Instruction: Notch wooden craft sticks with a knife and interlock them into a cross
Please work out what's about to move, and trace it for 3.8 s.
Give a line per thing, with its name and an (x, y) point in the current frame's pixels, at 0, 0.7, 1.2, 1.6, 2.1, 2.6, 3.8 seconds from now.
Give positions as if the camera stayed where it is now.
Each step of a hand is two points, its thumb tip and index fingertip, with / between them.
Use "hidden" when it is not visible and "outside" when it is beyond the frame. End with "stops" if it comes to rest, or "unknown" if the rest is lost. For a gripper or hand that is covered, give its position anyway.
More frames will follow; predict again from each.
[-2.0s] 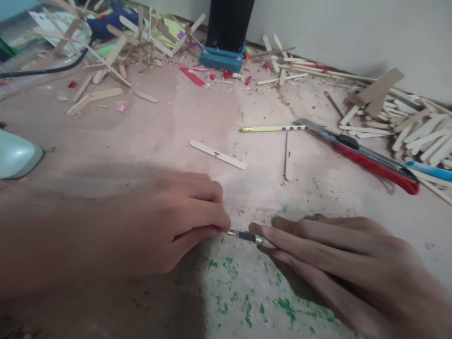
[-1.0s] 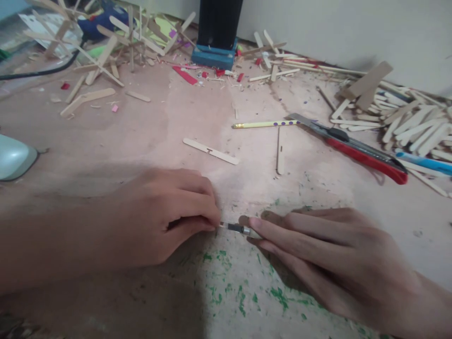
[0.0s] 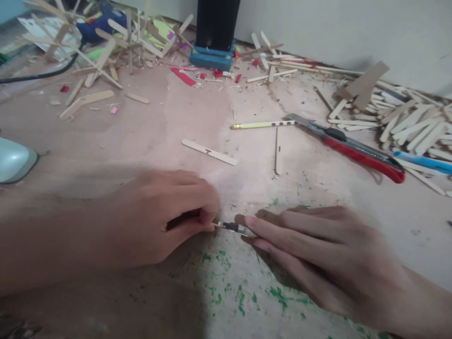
wooden-handled carving knife: (250, 233) (260, 228) (277, 219) (270, 212) (260, 207) (258, 204) (237, 209)
wooden craft stick: (225, 227) (232, 223) (238, 209) (236, 213) (237, 205) (235, 203) (244, 234)
left hand: (210, 214)/(201, 229) (215, 208)/(212, 220) (235, 185)/(211, 178) (231, 170)/(211, 167) (222, 182)/(203, 176) (219, 178)/(207, 176) (236, 216)/(228, 242)
right hand: (264, 240)/(243, 222) (269, 234)/(246, 215) (274, 221)/(239, 207) (282, 206)/(233, 203) (256, 205)/(213, 194) (251, 203)/(213, 186) (240, 207)/(217, 238)

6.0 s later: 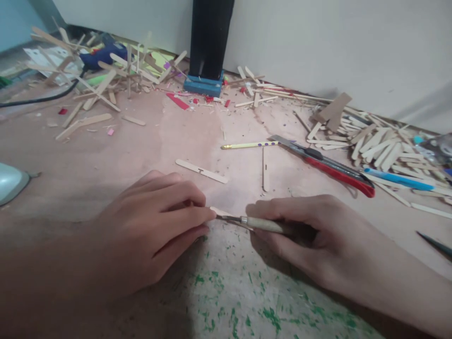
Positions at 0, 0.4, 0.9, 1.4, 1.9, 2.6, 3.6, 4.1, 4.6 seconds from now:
wooden-handled carving knife: (270, 226) (270, 226) (291, 187) (325, 192) (319, 216) (292, 255) (273, 256) (258, 258) hidden
wooden craft stick: (227, 218) (228, 228) (224, 242) (219, 245) (221, 249) (218, 242) (219, 243) (221, 245) (225, 241)
left hand: (203, 221)/(212, 224) (206, 219)/(213, 229) (199, 222)/(208, 236) (183, 210)/(199, 231) (197, 231)/(204, 249) (197, 232)/(194, 259) (186, 232)/(190, 256) (188, 231)/(199, 255) (199, 244)/(206, 248)
right hand: (250, 233)/(261, 249) (245, 242)/(253, 251) (271, 194)/(281, 189) (276, 210)/(284, 205) (260, 233)/(278, 215) (254, 267)/(245, 244) unknown

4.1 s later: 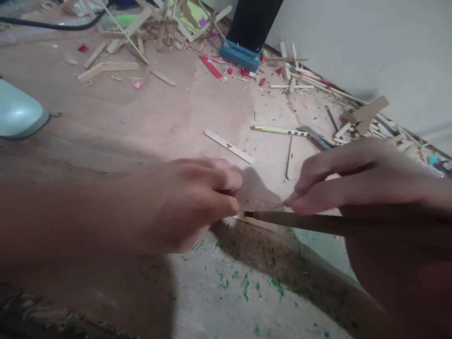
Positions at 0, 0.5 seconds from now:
left hand: (214, 202)/(220, 226) (218, 217)/(224, 221)

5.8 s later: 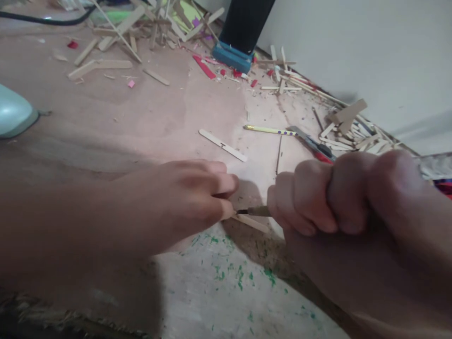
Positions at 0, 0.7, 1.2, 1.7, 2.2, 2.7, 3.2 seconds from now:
wooden-handled carving knife: (311, 209) (359, 209) (312, 209) (341, 184) (328, 169) (324, 185) (339, 195)
wooden craft stick: hidden (241, 217) (242, 216) (243, 215) (240, 203) stops
right hand: (289, 138)/(355, 233) (332, 204)/(309, 210) (320, 196)/(306, 200) (431, 182)/(356, 215) unknown

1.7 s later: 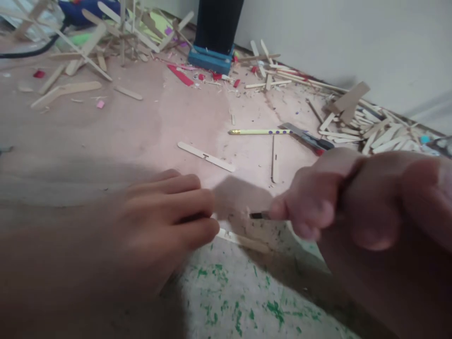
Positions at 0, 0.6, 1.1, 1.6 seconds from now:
wooden craft stick: (232, 237) (226, 223) (224, 224) (227, 226)
left hand: (204, 221)/(205, 239) (197, 219)/(209, 229) (198, 217)/(206, 236) (191, 217)/(203, 238)

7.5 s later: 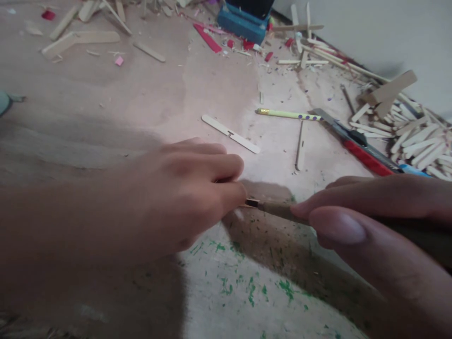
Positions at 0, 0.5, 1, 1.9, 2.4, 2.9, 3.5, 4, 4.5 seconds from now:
wooden-handled carving knife: (346, 222) (366, 197) (370, 181) (365, 174) (369, 174) (372, 223) (341, 221) hidden hidden
wooden craft stick: (244, 203) (251, 206) (249, 203) (249, 214) (253, 214) (244, 210) stops
left hand: (222, 193)/(225, 213) (216, 188)/(223, 212) (226, 191)/(219, 209) (236, 195)/(231, 212) (240, 194)/(235, 212) (234, 193)/(227, 215) (228, 196)/(224, 214) (226, 197)/(219, 216) (231, 196)/(223, 215)
right hand: (334, 282)/(375, 212) (293, 192)/(303, 209) (323, 165)/(321, 189) (336, 152)/(321, 173) (335, 148)/(320, 171) (306, 212)/(311, 228) (310, 201)/(302, 211) unknown

